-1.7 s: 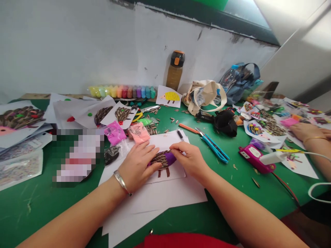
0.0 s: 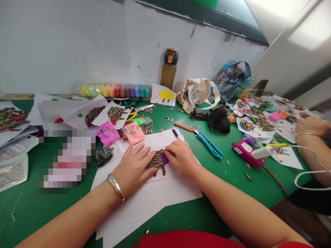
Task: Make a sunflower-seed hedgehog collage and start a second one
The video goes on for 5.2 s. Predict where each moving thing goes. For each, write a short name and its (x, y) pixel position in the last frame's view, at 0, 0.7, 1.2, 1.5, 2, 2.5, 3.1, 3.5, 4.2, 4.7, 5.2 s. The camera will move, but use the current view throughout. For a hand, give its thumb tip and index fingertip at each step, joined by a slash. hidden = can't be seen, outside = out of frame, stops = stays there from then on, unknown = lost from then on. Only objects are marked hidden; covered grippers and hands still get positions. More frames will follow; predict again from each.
striped sunflower seed: hidden hidden hidden hidden hidden (159, 131) (169, 151) (165, 152) (162, 152) stops
left hand: (155, 167)/(157, 154) (156, 167)/(157, 154) (155, 168)/(156, 154) (155, 168)/(156, 153) (154, 168)/(155, 151) (154, 168)/(153, 152) (145, 156)/(150, 152) (147, 156)/(149, 156) stops
right hand: (166, 150)/(165, 155) (165, 152)/(165, 157) (165, 152)/(165, 156) (165, 151)/(165, 156) (169, 142)/(168, 147) (161, 131)/(161, 134) (173, 149)/(169, 148) (170, 151)/(164, 153) (165, 153)/(164, 157) (163, 152)/(162, 155) (166, 151)/(164, 154)

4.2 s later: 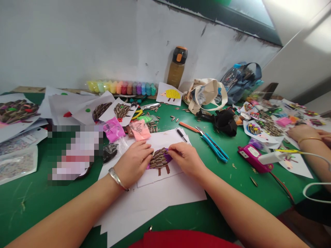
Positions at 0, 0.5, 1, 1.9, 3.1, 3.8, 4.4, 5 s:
left hand: (152, 154)/(156, 154) (152, 154)/(156, 156) (152, 154)/(156, 155) (148, 152)/(155, 151) (145, 151)/(152, 150) (146, 154)/(151, 155) (149, 153)/(154, 154) (149, 154)/(154, 155)
right hand: (170, 152)/(169, 156) (168, 151)/(166, 154) (171, 151)/(169, 153) (166, 148)/(164, 151) (155, 149)/(151, 155) (155, 152)/(149, 158) (155, 153)/(152, 160) (155, 155)/(151, 162)

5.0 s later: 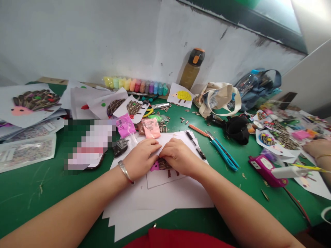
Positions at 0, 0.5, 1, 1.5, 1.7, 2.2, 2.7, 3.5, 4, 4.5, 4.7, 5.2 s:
striped sunflower seed: hidden hidden hidden hidden hidden (163, 126) (183, 157) (178, 156) stops
left hand: (159, 153)/(164, 154) (160, 155)/(164, 154) (159, 153)/(164, 151) (157, 149)/(164, 149) (156, 150)/(163, 150) (154, 150)/(163, 150) (165, 157)/(169, 151) (170, 167)/(172, 153) stops
right hand: (164, 155)/(160, 161) (165, 154)/(162, 162) (169, 154)/(164, 159) (185, 136)/(180, 139) (182, 134)/(177, 136) (167, 128)/(165, 130) (186, 155)/(182, 151) (182, 156)/(178, 157) (180, 158)/(178, 160) (179, 159)/(177, 158) (182, 157)/(179, 158) (180, 158)/(177, 161)

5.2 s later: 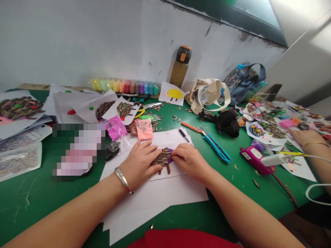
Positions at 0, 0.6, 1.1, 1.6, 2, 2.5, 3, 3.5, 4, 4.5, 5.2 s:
striped sunflower seed: hidden hidden (179, 121) (175, 119) (176, 132) (170, 161) (169, 160) (168, 160) (170, 160) (169, 160) hidden
right hand: (173, 156)/(171, 159) (173, 156)/(171, 159) (178, 146)/(175, 150) (180, 121)/(178, 122) (180, 132)/(175, 134) (176, 161)/(169, 161) (175, 159)/(170, 161) (172, 160)/(168, 166) (173, 159)/(172, 163) (181, 128)/(175, 130) (179, 132)/(174, 134)

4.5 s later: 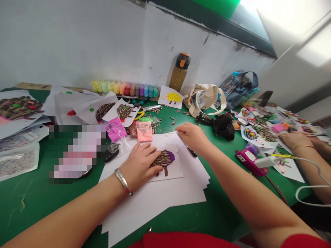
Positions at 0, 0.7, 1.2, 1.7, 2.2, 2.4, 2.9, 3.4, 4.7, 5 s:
striped sunflower seed: hidden (174, 134) (173, 159) (173, 161) (171, 161) (171, 161) (172, 161) (170, 161) (171, 161) hidden
right hand: (180, 131)/(175, 133) (179, 134)/(173, 137) (179, 161)/(173, 161) (177, 162)/(174, 164) (177, 163)/(171, 165) (177, 164)/(171, 167) (177, 163)/(171, 165) (176, 163)/(171, 168) (177, 158)/(174, 161) (169, 136)/(163, 138)

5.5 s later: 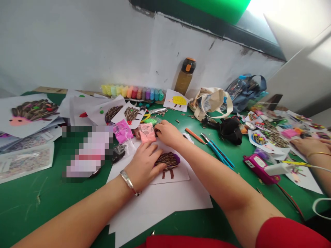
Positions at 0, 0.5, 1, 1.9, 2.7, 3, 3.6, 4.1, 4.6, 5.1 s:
striped sunflower seed: hidden (173, 133) (182, 147) (179, 153) (179, 152) (178, 153) (175, 154) hidden hidden hidden
striped sunflower seed: hidden hidden (176, 138) (176, 138) (176, 138) (176, 138) (173, 136) (180, 155) stops
left hand: (166, 163)/(165, 155) (166, 163)/(165, 155) (167, 163)/(165, 154) (174, 165)/(173, 154) (175, 167)/(174, 155) (175, 168)/(173, 154) (171, 166)/(171, 154) stops
right hand: (159, 130)/(156, 132) (176, 135)/(173, 136) (186, 150)/(180, 147) (181, 153)/(176, 155) (181, 153)/(176, 153) (181, 152)/(177, 156) (176, 138)/(174, 141) (184, 153)/(180, 155) stops

